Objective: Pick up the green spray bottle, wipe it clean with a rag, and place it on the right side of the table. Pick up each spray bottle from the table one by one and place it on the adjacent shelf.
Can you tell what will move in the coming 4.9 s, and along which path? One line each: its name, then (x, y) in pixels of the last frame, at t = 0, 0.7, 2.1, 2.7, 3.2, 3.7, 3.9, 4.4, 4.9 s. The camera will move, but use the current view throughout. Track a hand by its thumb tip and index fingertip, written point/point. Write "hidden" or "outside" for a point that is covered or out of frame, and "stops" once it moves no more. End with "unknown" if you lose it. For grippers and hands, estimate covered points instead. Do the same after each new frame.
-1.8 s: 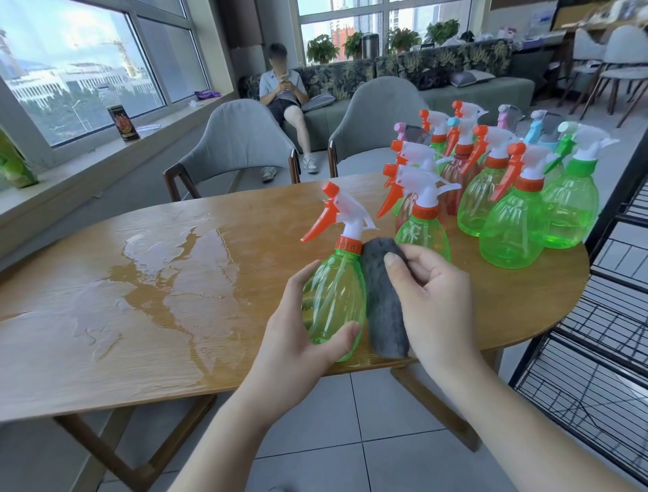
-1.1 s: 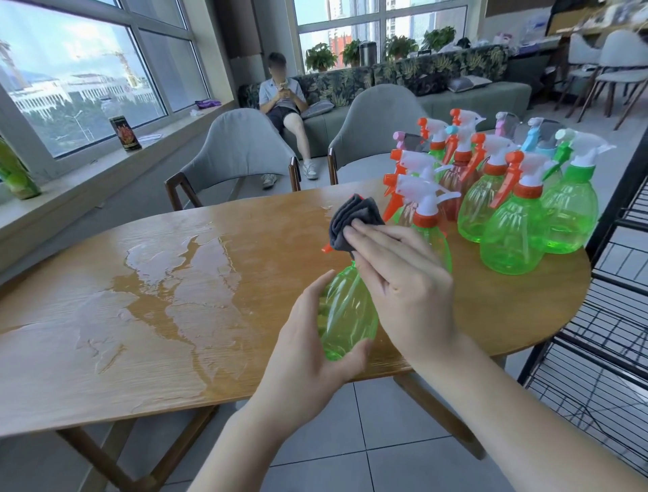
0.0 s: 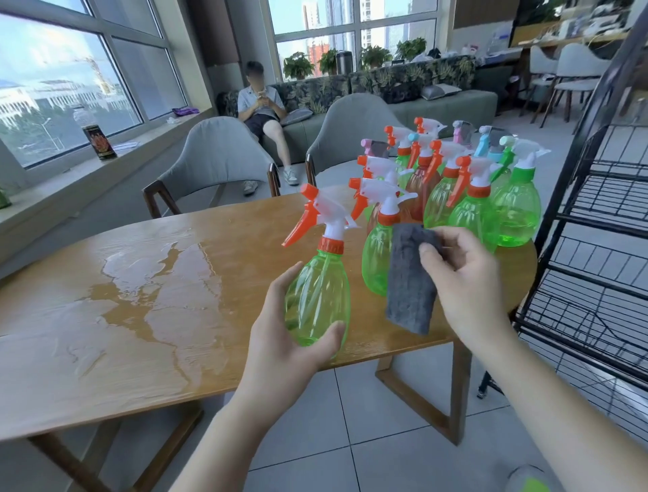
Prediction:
dark gray rag: (411, 278) (441, 307) stops
green spray bottle with orange trigger: (320, 284) (382, 275) (457, 289) (506, 265) outside outside outside outside outside
green spray bottle with orange trigger: (382, 249) (382, 249) (382, 249) (413, 281) outside outside outside (644, 142) (640, 146)
left hand: (340, 328)/(308, 268) (411, 327)/(367, 261) (384, 175)/(382, 161) (384, 203)/(401, 195) outside outside outside outside outside
right hand: (422, 244)/(426, 235) (467, 211)/(458, 203) (482, 184)/(461, 176) (587, 193)/(558, 164) outside outside outside outside outside

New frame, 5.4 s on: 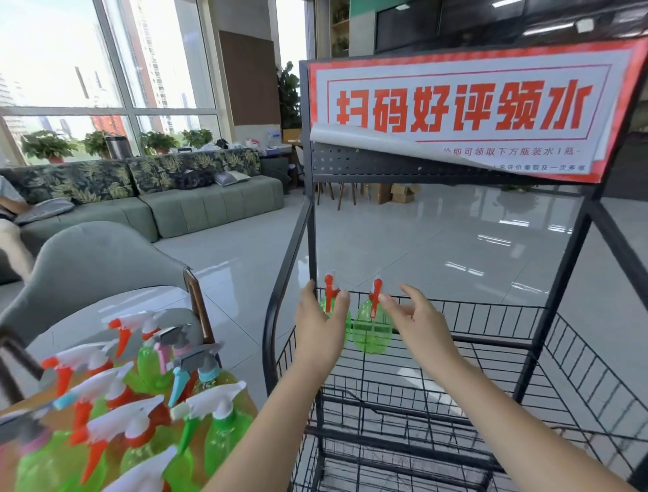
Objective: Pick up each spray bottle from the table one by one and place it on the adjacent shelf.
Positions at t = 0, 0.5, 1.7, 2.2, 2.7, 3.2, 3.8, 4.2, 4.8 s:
green spray bottle with orange trigger: (147, 480) (147, 480) outside (427, 345) (420, 328) (417, 330) (413, 324) stops
green spray bottle with green trigger: (227, 434) (227, 434) (263, 474) (491, 343) (463, 330) (457, 335) (456, 328) stops
green spray bottle with orange trigger: (150, 451) (150, 451) (150, 451) (150, 451) (150, 451) (150, 451) (150, 451) (150, 451) (154, 470)
left hand: (345, 287)/(312, 278) outside outside/(137, 474) (442, 305)/(447, 288) (426, 285)/(430, 280) (424, 278)/(418, 272) (419, 323)/(392, 294) outside outside
right hand: (382, 292)/(399, 281) (215, 477)/(229, 440) (260, 405)/(258, 381) (523, 277)/(505, 267) (478, 283)/(471, 275) (467, 283)/(462, 274) (478, 319)/(480, 310) (186, 478)/(208, 439) (57, 428)/(120, 399)

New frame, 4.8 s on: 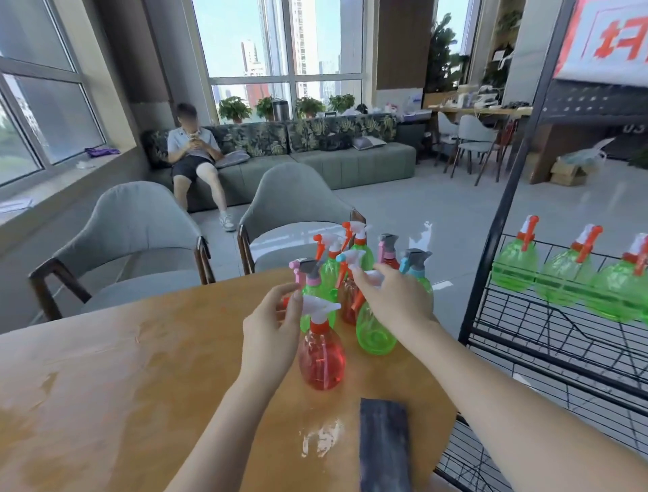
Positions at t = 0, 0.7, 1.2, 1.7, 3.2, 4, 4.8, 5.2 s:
red spray bottle with orange trigger: (321, 353) (377, 347) (568, 257) (516, 302) stops
green spray bottle with orange trigger: (376, 325) (463, 333) (634, 284) (578, 321) (581, 313) stops
green spray bottle with pink trigger: (314, 296) (314, 296) (314, 296) (314, 296) (316, 307) (372, 349) outside outside
pale green spray bottle with blue trigger: (418, 279) (418, 279) (418, 279) (418, 279) (412, 296) (446, 324) outside outside
left hand: (296, 294)/(302, 285) (402, 285)/(413, 276) (606, 213)/(618, 203) (543, 247)/(543, 245) (312, 263)/(296, 246) (386, 295)/(392, 284) outside outside
right hand: (356, 265)/(371, 267) (511, 268)/(500, 254) outside (618, 249)/(600, 245) (394, 245)/(414, 237) (502, 286)/(489, 266) outside outside

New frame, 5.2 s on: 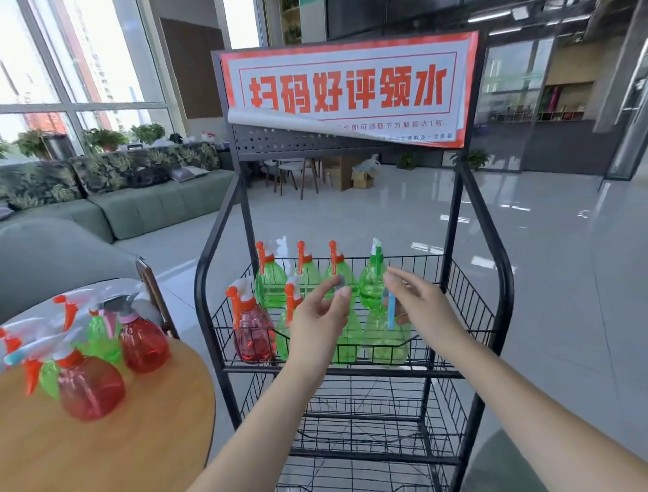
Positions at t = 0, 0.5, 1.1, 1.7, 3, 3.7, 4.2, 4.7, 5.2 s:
red spray bottle with blue nozzle tip: (89, 383) (89, 383) (89, 383) (89, 383) (194, 450) (275, 406) (268, 417) (266, 413) (265, 420)
red spray bottle with pink trigger: (143, 341) (143, 341) (143, 341) (143, 341) (280, 435) (310, 411) (301, 420) (300, 421) (296, 426)
left hand: (350, 285)/(349, 275) (354, 298)/(338, 271) (342, 312)/(313, 271) (37, 374)/(3, 350) (169, 483)/(173, 445) (266, 406)/(267, 388) (252, 393)/(257, 380) (269, 412)/(254, 380) (271, 440)/(240, 407)
right hand: (387, 276)/(382, 265) (391, 272)/(385, 261) (405, 268)/(411, 265) (111, 355)/(137, 328) (250, 471)/(260, 414) (294, 409)/(303, 380) (289, 400)/(297, 376) (285, 396)/(300, 374) (304, 410)/(316, 399)

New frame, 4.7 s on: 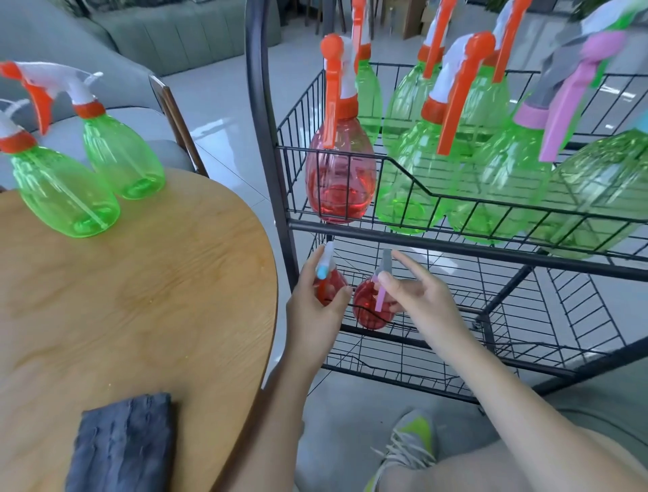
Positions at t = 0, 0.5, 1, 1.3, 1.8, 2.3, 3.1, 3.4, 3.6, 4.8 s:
green spray bottle with orange trigger: (63, 188) (63, 188) (63, 188) (63, 188) (55, 192) (27, 252) (441, 299) (431, 302) (428, 309) (422, 307)
green spray bottle with orange trigger: (122, 154) (122, 154) (122, 154) (122, 154) (118, 157) (95, 190) (517, 314) (482, 313) (472, 318) (474, 320)
left hand: (344, 287)/(326, 245) (349, 321)/(307, 276) (183, 268)/(85, 201) outside outside outside (485, 374)/(480, 333) (465, 315)/(453, 284) (456, 296)/(452, 273) (455, 316)/(415, 267)
right hand: (380, 273)/(388, 247) (407, 295)/(410, 281) (252, 241)/(242, 257) (34, 115)/(53, 129) outside/(62, 86) outside/(2, 71) (591, 382)/(588, 307) (515, 315)/(523, 275) (502, 293)/(498, 271) (541, 301)/(522, 289)

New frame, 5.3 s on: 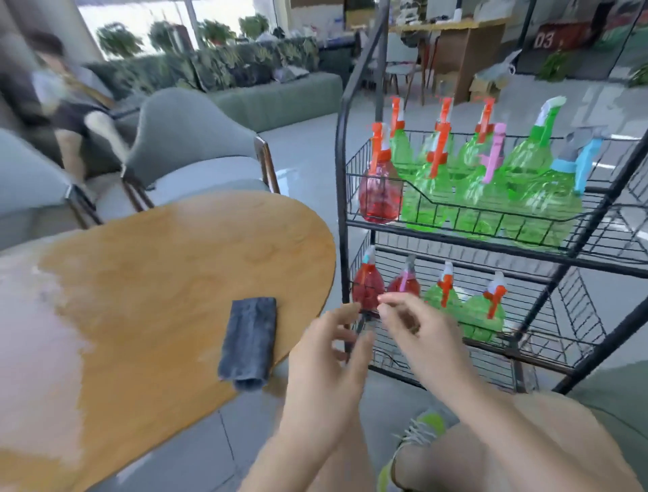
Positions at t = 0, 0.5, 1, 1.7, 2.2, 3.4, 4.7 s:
dark gray rag: (249, 342) (255, 340) (253, 345) (312, 313) outside outside outside
green spray bottle with orange trigger: (427, 195) (427, 195) (427, 195) (427, 195) (427, 195) (427, 195) (436, 180)
left hand: (366, 333)/(362, 310) (232, 304)/(234, 285) (243, 303)/(246, 302) (296, 264)/(300, 257) (601, 211)/(572, 217) (575, 200)/(585, 181) (444, 153)/(435, 176)
right hand: (381, 310)/(375, 305) (255, 307)/(257, 299) (259, 304)/(257, 299) (311, 296)/(305, 292) outside outside (487, 163)/(496, 190)

